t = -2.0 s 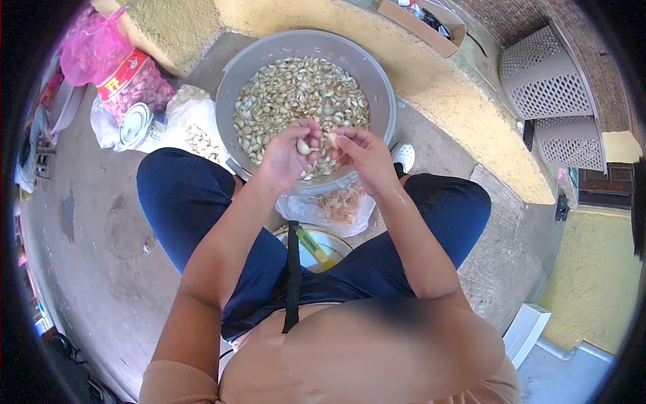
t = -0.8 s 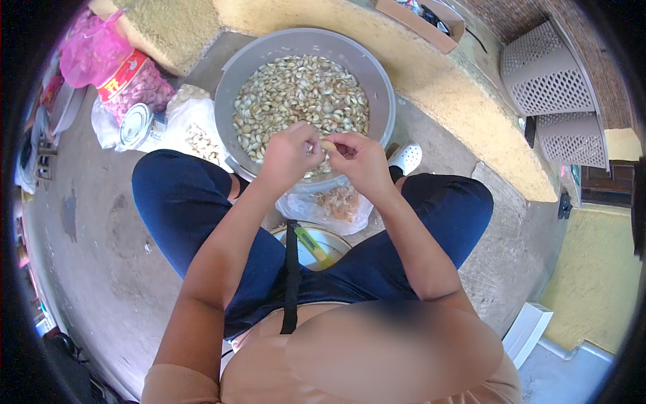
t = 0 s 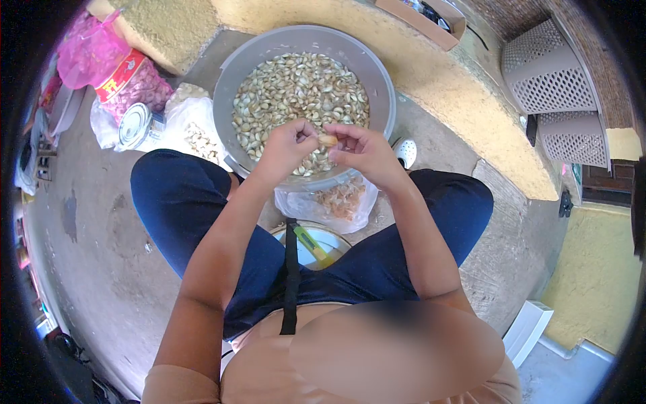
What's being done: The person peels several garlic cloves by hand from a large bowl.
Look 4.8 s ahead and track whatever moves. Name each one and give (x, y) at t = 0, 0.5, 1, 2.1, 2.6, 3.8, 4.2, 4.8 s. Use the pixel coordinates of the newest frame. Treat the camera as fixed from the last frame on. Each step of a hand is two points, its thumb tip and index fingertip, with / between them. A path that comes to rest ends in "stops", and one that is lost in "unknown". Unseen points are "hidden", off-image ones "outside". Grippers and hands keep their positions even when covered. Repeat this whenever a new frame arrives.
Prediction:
slim tan garlic clove: (327, 139) (329, 137) (332, 140) (327, 137) (321, 140) (330, 140) (340, 132) (335, 143)
left hand: (315, 139)/(312, 140) (320, 143)/(320, 153) (324, 138)/(322, 142) (320, 141)/(318, 139) (319, 149)/(314, 147) (321, 142)/(321, 144) (308, 133)/(311, 138) (313, 134)/(318, 132)
right hand: (333, 151)/(326, 137) (333, 147)/(329, 134) (334, 150)/(334, 140) (332, 148)/(333, 133) (332, 156)/(327, 139) (333, 149)/(329, 135) (344, 138)/(335, 124) (339, 147)/(334, 135)

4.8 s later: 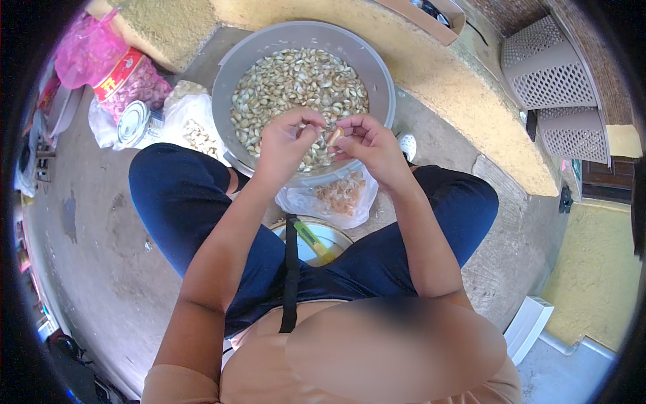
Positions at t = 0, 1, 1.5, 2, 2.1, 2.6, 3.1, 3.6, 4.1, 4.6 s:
slim tan garlic clove: (335, 135) (335, 139) (336, 141) (337, 138) (341, 137) (342, 129) (347, 125) (348, 126) (346, 127) (338, 124)
left hand: (313, 127)/(318, 125) (328, 140)/(327, 133) (330, 142)/(326, 138) (333, 136)/(326, 135) (331, 135)/(326, 134) (333, 125)/(336, 127) (341, 129)/(335, 125) (339, 126)/(334, 121) (337, 126)/(329, 121) (329, 128)/(329, 123)
right hand: (340, 139)/(334, 127) (340, 143)/(338, 136) (338, 145)/(340, 137) (341, 141)/(337, 134) (344, 139)/(340, 131) (349, 133)/(343, 123) (348, 133)/(348, 120) (356, 125)/(350, 118) (357, 126)/(349, 118) (342, 126)/(339, 120)

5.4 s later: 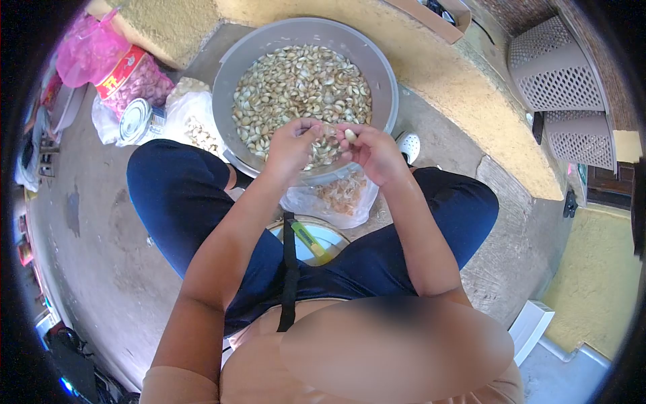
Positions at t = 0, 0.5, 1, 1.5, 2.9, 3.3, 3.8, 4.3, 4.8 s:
slim tan garlic clove: (349, 135) (373, 122) (367, 149) hidden hidden hidden hidden hidden hidden
left hand: (319, 131)/(321, 132) (347, 192)/(351, 185) (338, 182)/(337, 183) (339, 205)/(343, 197) (327, 143)/(325, 136) (323, 145)/(321, 140) (326, 149)/(321, 144) (324, 147)/(321, 146) (330, 139)/(335, 134)
right hand: (353, 134)/(341, 126) (373, 120)/(364, 114) (364, 148)/(360, 145) (251, 139)/(255, 133) (335, 144)/(328, 137) (337, 147)/(326, 141) (338, 150)/(331, 140) (342, 150)/(332, 140) (352, 140)/(340, 128)

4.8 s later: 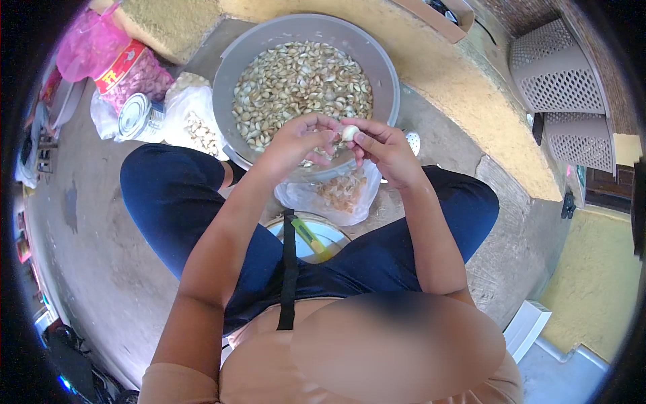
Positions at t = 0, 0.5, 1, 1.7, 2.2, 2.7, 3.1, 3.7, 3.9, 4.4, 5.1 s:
plump white garlic clove: (349, 133) (348, 133) (341, 137) (341, 150) (350, 145) (348, 147) (349, 144) (353, 151) (354, 147) (352, 143) (355, 140)
left hand: (334, 135)/(338, 130) (335, 143)/(336, 128) (329, 142)/(330, 135) (328, 154)/(326, 148) (334, 148)/(333, 145) (337, 149)/(337, 149) (338, 142)/(338, 144) (328, 133)/(332, 136) (342, 138)/(340, 136) (340, 142)/(338, 140) (339, 145)/(342, 139)
right hand: (356, 136)/(344, 124) (352, 134)/(343, 127) (347, 138)/(339, 137) (344, 152)/(339, 152) (350, 153)/(342, 143) (352, 153)/(346, 140) (346, 154)/(345, 136) (357, 153)/(341, 139) (355, 155)/(343, 136) (346, 154)/(343, 138) (355, 151)/(353, 132)

